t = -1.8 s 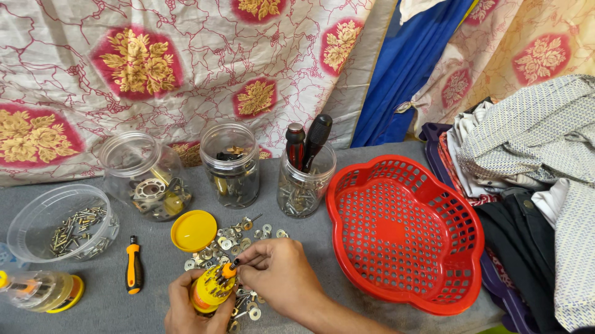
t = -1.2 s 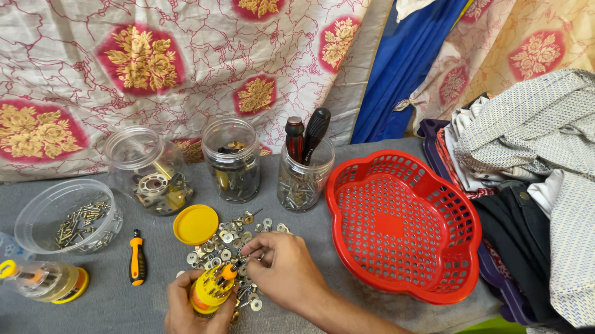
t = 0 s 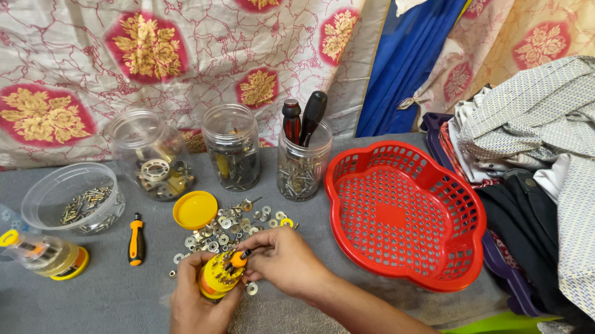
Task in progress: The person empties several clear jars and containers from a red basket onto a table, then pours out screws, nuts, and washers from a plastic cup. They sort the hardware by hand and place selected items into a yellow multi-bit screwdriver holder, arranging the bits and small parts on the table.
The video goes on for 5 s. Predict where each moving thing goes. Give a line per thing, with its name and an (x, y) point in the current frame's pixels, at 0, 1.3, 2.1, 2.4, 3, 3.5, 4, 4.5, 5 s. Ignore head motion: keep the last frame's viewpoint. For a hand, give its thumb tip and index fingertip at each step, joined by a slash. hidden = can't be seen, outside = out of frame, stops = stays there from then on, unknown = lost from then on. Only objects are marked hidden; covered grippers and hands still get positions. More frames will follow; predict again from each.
yellow screwdriver bit holder: (218, 276) (220, 276) (218, 258) (216, 252) (219, 251) (222, 250) (212, 253) (216, 254) (214, 264)
orange and black screwdriver handle: (239, 259) (242, 262) (244, 250) (241, 243) (242, 237) (247, 238) (237, 240) (240, 239) (237, 255)
left hand: (240, 280)/(212, 256) (238, 283)/(207, 259) (230, 265)/(206, 238) (228, 265)/(202, 229) (234, 260)/(210, 231) (237, 260)/(212, 231) (227, 261)/(200, 235) (231, 262)/(204, 234) (229, 273)/(204, 246)
right hand: (249, 260)/(238, 253) (250, 266)/(241, 258) (248, 251)/(246, 241) (254, 247)/(252, 236) (244, 251)/(235, 233) (251, 245)/(249, 234) (250, 245)/(247, 233) (231, 247)/(231, 229) (237, 244)/(233, 244)

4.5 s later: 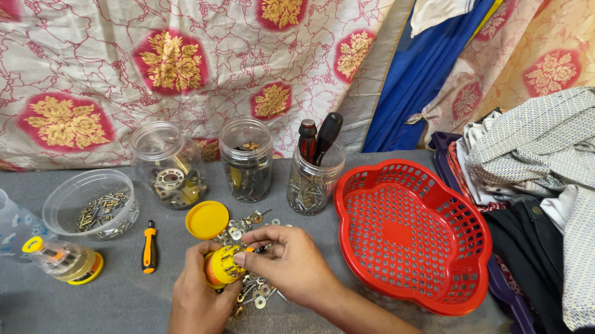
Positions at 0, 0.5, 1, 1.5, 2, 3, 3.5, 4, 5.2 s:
yellow screwdriver bit holder: (224, 266) (222, 276) (238, 293) (231, 300) (211, 295) (215, 306) (214, 301) (214, 296) (201, 294)
orange and black screwdriver handle: (249, 251) (246, 269) (263, 283) (260, 286) (238, 281) (238, 293) (247, 289) hidden (226, 280)
left hand: (238, 275)/(213, 245) (236, 286)/(213, 258) (252, 301)/(229, 274) (242, 307)/(220, 281) (225, 304)/(201, 272) (241, 328)/(232, 292) (236, 317)/(219, 283) (224, 312)/(214, 272) (219, 304)/(198, 277)
right hand: (241, 261)/(241, 242) (247, 258)/(243, 257) (261, 264)/(254, 269) (261, 269)/(256, 264) (252, 271)/(236, 258) (243, 298)/(229, 286) (255, 265)/(251, 268) (234, 283)/(242, 283) (234, 267)/(240, 265)

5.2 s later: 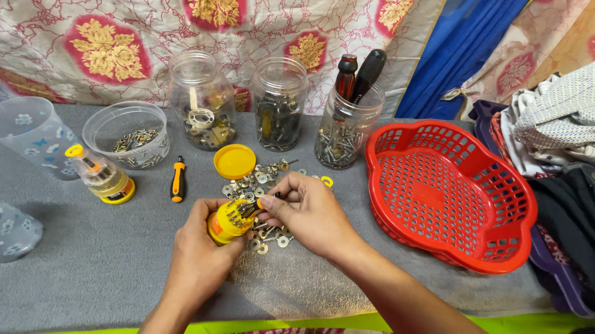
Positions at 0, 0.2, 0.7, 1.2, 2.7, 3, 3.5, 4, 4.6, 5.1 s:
yellow screwdriver bit holder: (230, 222) (223, 221) (198, 214) (227, 221) (238, 219) (240, 220) (232, 221) (244, 218) (236, 216) (245, 223)
orange and black screwdriver handle: (256, 206) (254, 199) (276, 197) (288, 211) hidden hidden hidden hidden hidden hidden
left hand: (246, 232)/(227, 207) (241, 232)/(219, 208) (225, 219)/(193, 201) (248, 230)/(223, 197) (260, 228)/(237, 201) (262, 232)/(238, 204) (254, 231)/(228, 203) (267, 231)/(243, 200) (256, 225)/(229, 199) (266, 231)/(243, 201)
right hand: (264, 197)/(268, 198) (273, 188)/(275, 188) (291, 213)/(286, 205) (254, 212)/(256, 197) (246, 221)/(250, 211) (254, 210)/(258, 207) (272, 188)/(275, 184) (249, 208)/(253, 202) (269, 190)/(271, 181) (248, 214)/(258, 211)

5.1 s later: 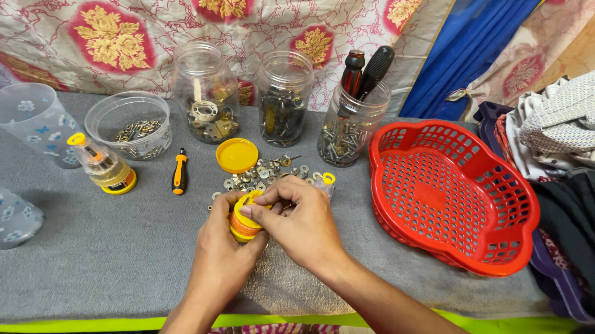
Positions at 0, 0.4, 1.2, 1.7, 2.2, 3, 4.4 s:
yellow screwdriver bit holder: (245, 219) (242, 215) (248, 214) (240, 215) (249, 211) (248, 209) (146, 214)
left hand: (266, 227)/(243, 197) (261, 225)/(230, 198) (264, 224)/(246, 192) (260, 224)/(224, 196) (267, 225)/(244, 193) (264, 225)/(241, 201) (171, 218)/(130, 210)
right hand: (248, 210)/(258, 208) (264, 195)/(267, 195) (254, 203)/(258, 198) (251, 204)/(262, 186) (256, 197)/(262, 196) (243, 209)/(262, 194) (189, 227)/(197, 198)

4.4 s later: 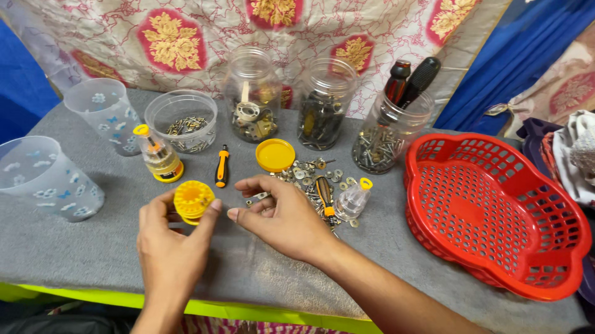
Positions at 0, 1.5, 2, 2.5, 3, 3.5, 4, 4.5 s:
yellow screwdriver bit holder: (193, 201) (212, 200) (285, 177) (276, 186) (119, 202) (106, 205) (102, 201) (110, 200)
yellow bit holder with screwdriver: (165, 166) (165, 166) (165, 166) (165, 166) (165, 166) (165, 166) (163, 174) (190, 201)
clear cover with yellow loop: (153, 148) (153, 148) (153, 148) (153, 148) (153, 148) (153, 148) (155, 154) (183, 179)
left hand: (216, 207)/(180, 197) (217, 208)/(233, 188) (291, 183)/(288, 154) (278, 198)/(259, 172) (139, 202)/(82, 192) (139, 202)/(97, 194) (129, 198)/(105, 190) (135, 204)/(118, 204)
right hand: (233, 217)/(240, 191) (220, 192)/(229, 192) (294, 148)/(297, 163) (317, 175)/(320, 169) (248, 177)/(252, 163) (155, 171)/(155, 104) (143, 167)/(141, 128) (175, 193)/(173, 156)

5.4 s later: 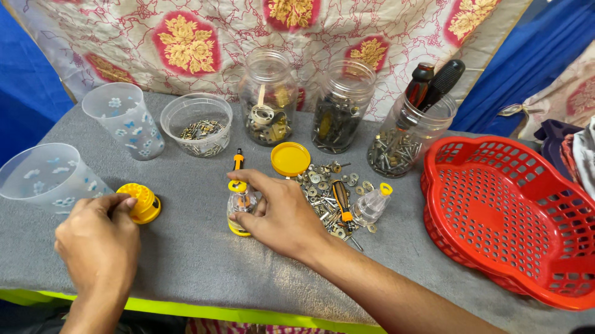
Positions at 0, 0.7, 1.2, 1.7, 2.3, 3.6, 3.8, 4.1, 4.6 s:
yellow bit holder with screwdriver: (243, 221) (289, 204) (304, 199) (301, 211) (307, 220) (307, 212) (306, 207) (312, 217) (309, 223)
clear cover with yellow loop: (241, 201) (299, 182) (325, 173) (319, 179) (324, 186) (324, 181) (324, 175) (335, 168) (343, 164)
left hand: (127, 201)/(121, 204) (257, 192)/(258, 183) (336, 224)/(310, 172) (333, 221)/(322, 199) (335, 240)/(330, 226) (341, 235)/(336, 224) (338, 225)/(341, 194) (347, 246)/(343, 227) (345, 214)/(342, 194)
right hand: (235, 218)/(231, 177) (294, 193)/(303, 153) (321, 180)/(341, 149) (311, 195)/(327, 186) (335, 206)/(317, 172) (351, 208)/(322, 156) (319, 206)/(326, 165) (351, 194)/(346, 138) (360, 186)/(351, 130)

